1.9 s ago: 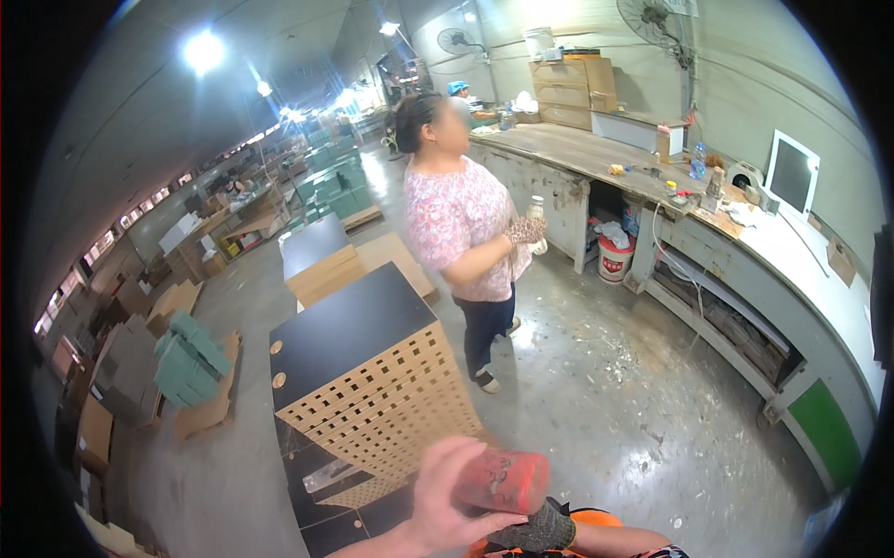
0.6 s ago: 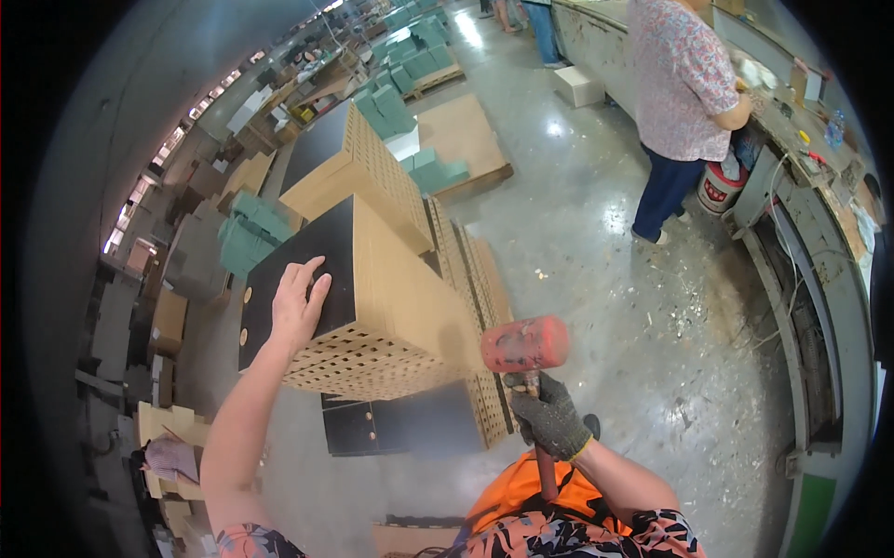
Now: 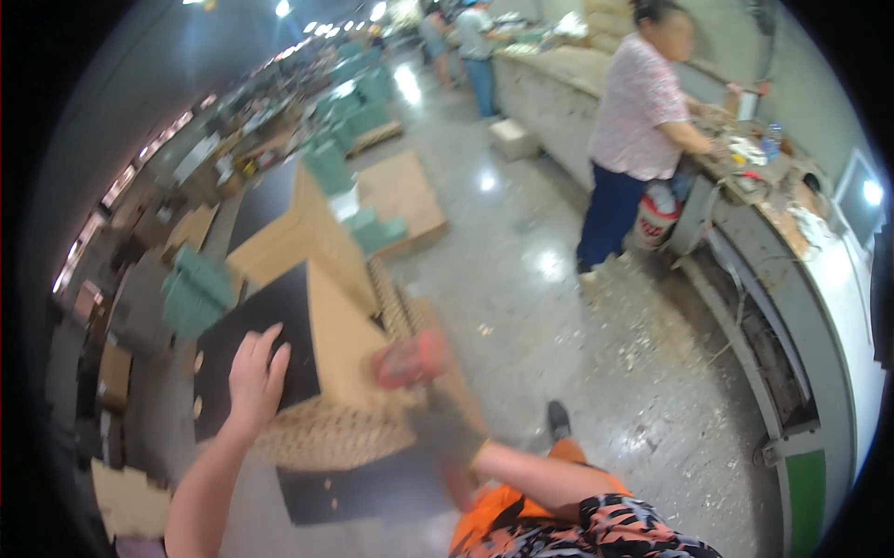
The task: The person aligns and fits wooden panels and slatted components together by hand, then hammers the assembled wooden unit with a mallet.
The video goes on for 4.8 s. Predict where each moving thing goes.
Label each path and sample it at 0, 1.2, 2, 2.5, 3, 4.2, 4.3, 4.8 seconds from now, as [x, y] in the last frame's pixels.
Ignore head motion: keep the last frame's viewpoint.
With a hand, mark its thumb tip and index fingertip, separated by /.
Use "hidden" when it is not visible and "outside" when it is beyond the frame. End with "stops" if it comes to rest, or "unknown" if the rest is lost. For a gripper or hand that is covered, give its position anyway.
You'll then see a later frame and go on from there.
red rubber mallet: [415, 368] [441, 366] [396, 372] [417, 368] [414, 384] [429, 398] [429, 400] [422, 406]
left hand: [281, 351]/[276, 330] [282, 351]/[277, 332] [277, 354]/[272, 334] [272, 355]/[270, 335] [272, 356]/[269, 336] [262, 361]/[254, 338] [253, 365]/[250, 344] [255, 371]/[253, 348]
right hand: [407, 412]/[407, 390] [437, 407]/[433, 392] [393, 412]/[387, 400] [413, 406]/[407, 394] [415, 409]/[412, 406] [423, 417]/[416, 418] [422, 422]/[418, 417] [419, 421]/[420, 426]

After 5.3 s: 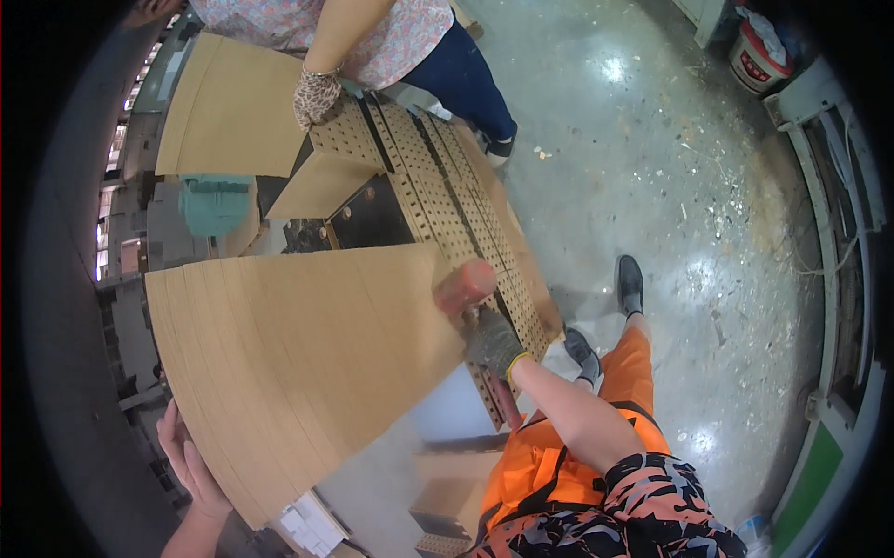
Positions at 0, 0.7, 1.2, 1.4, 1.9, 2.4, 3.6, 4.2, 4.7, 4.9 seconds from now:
red rubber mallet: [468, 294] [419, 302] [399, 301] [384, 309] [335, 328] [329, 332] [286, 305] [319, 327] [486, 304] [479, 308]
right hand: [457, 332]/[463, 323] [424, 344]/[423, 322] [407, 354]/[402, 329] [395, 367]/[388, 344] [363, 379]/[357, 357] [355, 387]/[350, 363] [322, 375]/[318, 351] [361, 377]/[357, 358] [472, 339]/[474, 333] [475, 334]/[479, 333]

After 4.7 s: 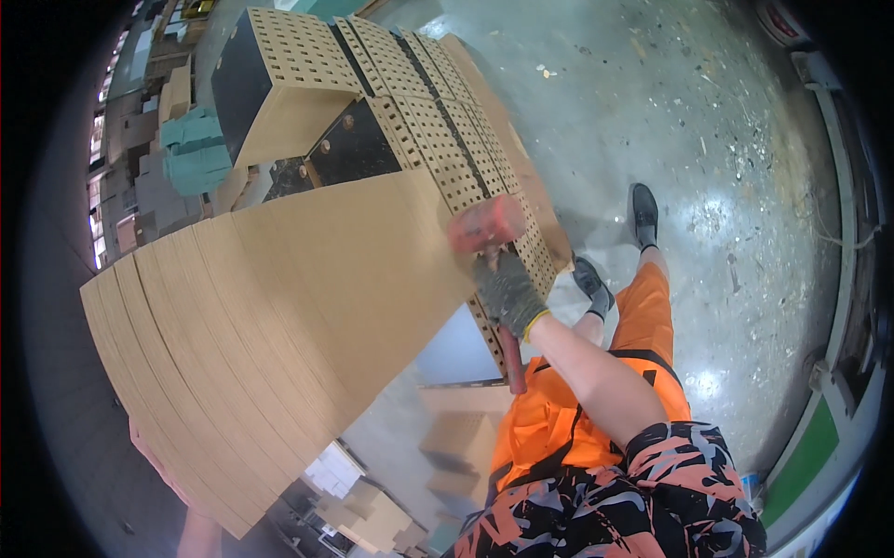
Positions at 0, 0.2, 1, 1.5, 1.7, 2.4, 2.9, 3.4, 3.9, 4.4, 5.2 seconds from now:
red rubber mallet: [487, 233] [479, 238] [512, 245] [509, 247] [491, 263] [473, 212] [252, 359] [247, 404] [255, 447] [258, 391] [227, 410]
left hand: [176, 443]/[150, 410] [176, 450]/[150, 415] [174, 447]/[148, 411] [174, 443]/[148, 408] [174, 445]/[150, 409] [193, 457]/[162, 403] [201, 451]/[168, 401] [209, 475]/[174, 425] [206, 483]/[168, 431] [209, 483]/[173, 435] [212, 475]/[177, 435]
right hand: [472, 274]/[474, 267] [475, 268]/[480, 266] [500, 272]/[497, 275] [496, 284]/[498, 278] [497, 280]/[496, 280] [472, 264]/[473, 263] [248, 385]/[225, 356] [279, 427]/[229, 368] [288, 432]/[250, 391] [282, 400]/[244, 349] [260, 412]/[227, 372]

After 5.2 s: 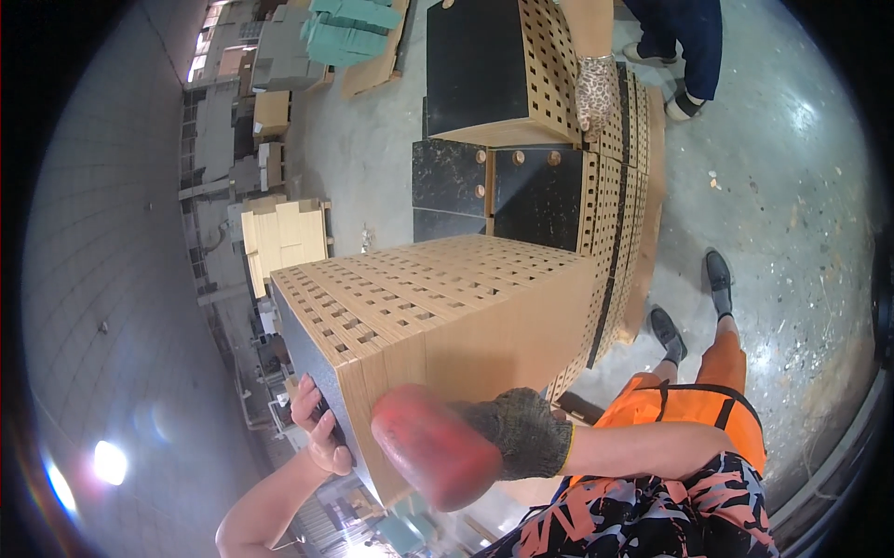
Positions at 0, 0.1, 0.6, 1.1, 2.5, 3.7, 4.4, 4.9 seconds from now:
red rubber mallet: [436, 446] [439, 449] [433, 460] [438, 457] [531, 389] [443, 455] [441, 447] [437, 465]
left hand: [348, 443]/[330, 412] [346, 445]/[330, 411] [342, 449]/[329, 411] [345, 447]/[334, 411] [325, 376]/[279, 348] [295, 303]/[309, 288] stops
right hand: [463, 456]/[445, 423] [464, 455]/[446, 423] [458, 459]/[441, 425] [461, 464]/[440, 422] [507, 419]/[473, 382] [433, 420]/[402, 410] [423, 395]/[411, 408] [429, 408]/[409, 404]

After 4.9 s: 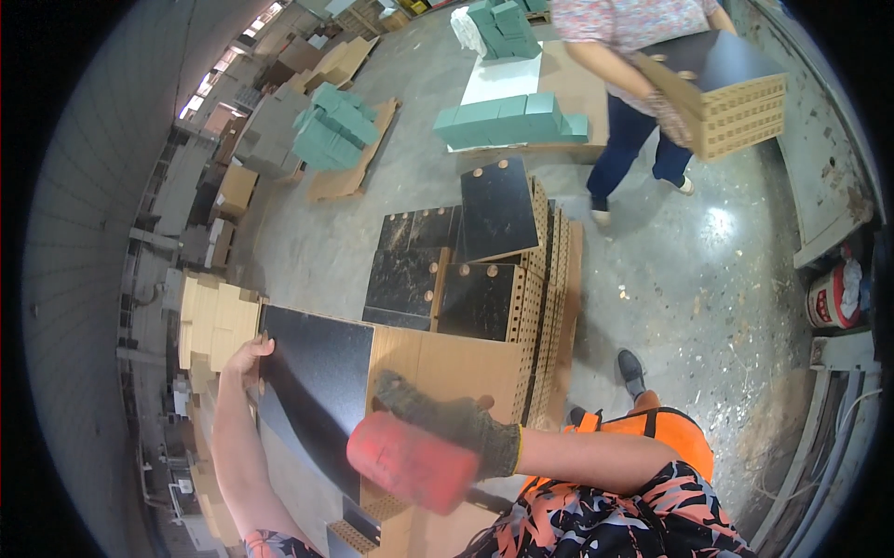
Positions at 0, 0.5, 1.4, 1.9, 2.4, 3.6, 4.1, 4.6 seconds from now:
red rubber mallet: [413, 460] [397, 474] [357, 252] [356, 283] [360, 282] [462, 405] [459, 432] [453, 433]
left hand: [273, 344]/[277, 340] [272, 342]/[278, 340] [313, 482]/[326, 473] [350, 480]/[376, 480] [355, 479]/[375, 484] [374, 427]/[339, 358] [364, 443]/[326, 366] [364, 445]/[319, 368]
right hand: [417, 396]/[389, 412] [397, 462]/[365, 416] [357, 307]/[368, 297] [361, 328]/[378, 318] [370, 331]/[387, 324] [443, 422]/[433, 391] [443, 437]/[434, 425] [435, 438]/[427, 418]

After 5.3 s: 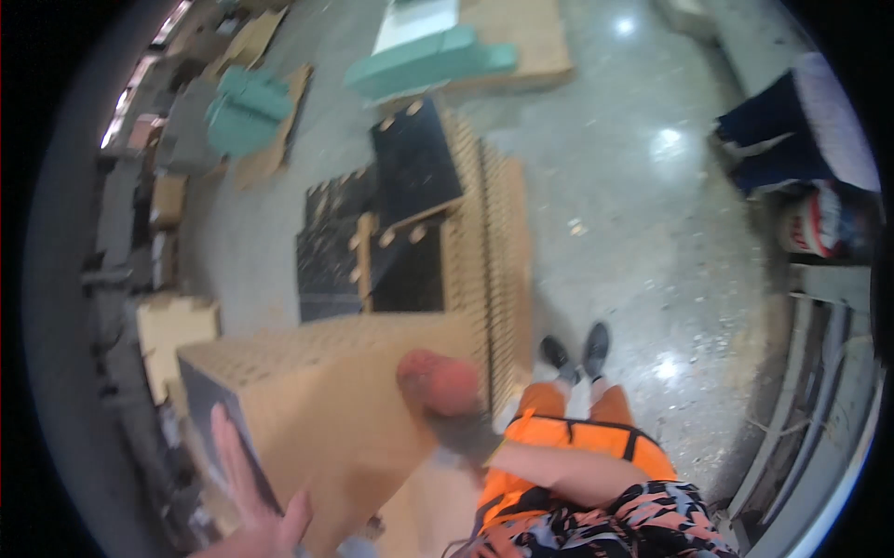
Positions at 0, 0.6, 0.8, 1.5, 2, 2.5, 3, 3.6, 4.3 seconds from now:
red rubber mallet: [439, 385] [489, 343] [427, 410] [402, 433] [421, 416] [430, 285] [374, 318] [374, 318] [456, 292]
left hand: [298, 495]/[226, 424] [297, 486]/[231, 419] [298, 482]/[234, 418] [289, 498]/[218, 422] [293, 502]/[216, 430] [295, 514]/[219, 441] [300, 535]/[223, 473] [296, 530]/[220, 471] [285, 516]/[210, 459]
right hand: [423, 409]/[426, 398] [459, 382]/[458, 365] [410, 421]/[391, 401] [382, 446]/[356, 429] [401, 413]/[377, 393] [437, 320]/[433, 320] [415, 324]/[416, 316] [412, 323]/[412, 322] [465, 317]/[464, 317]

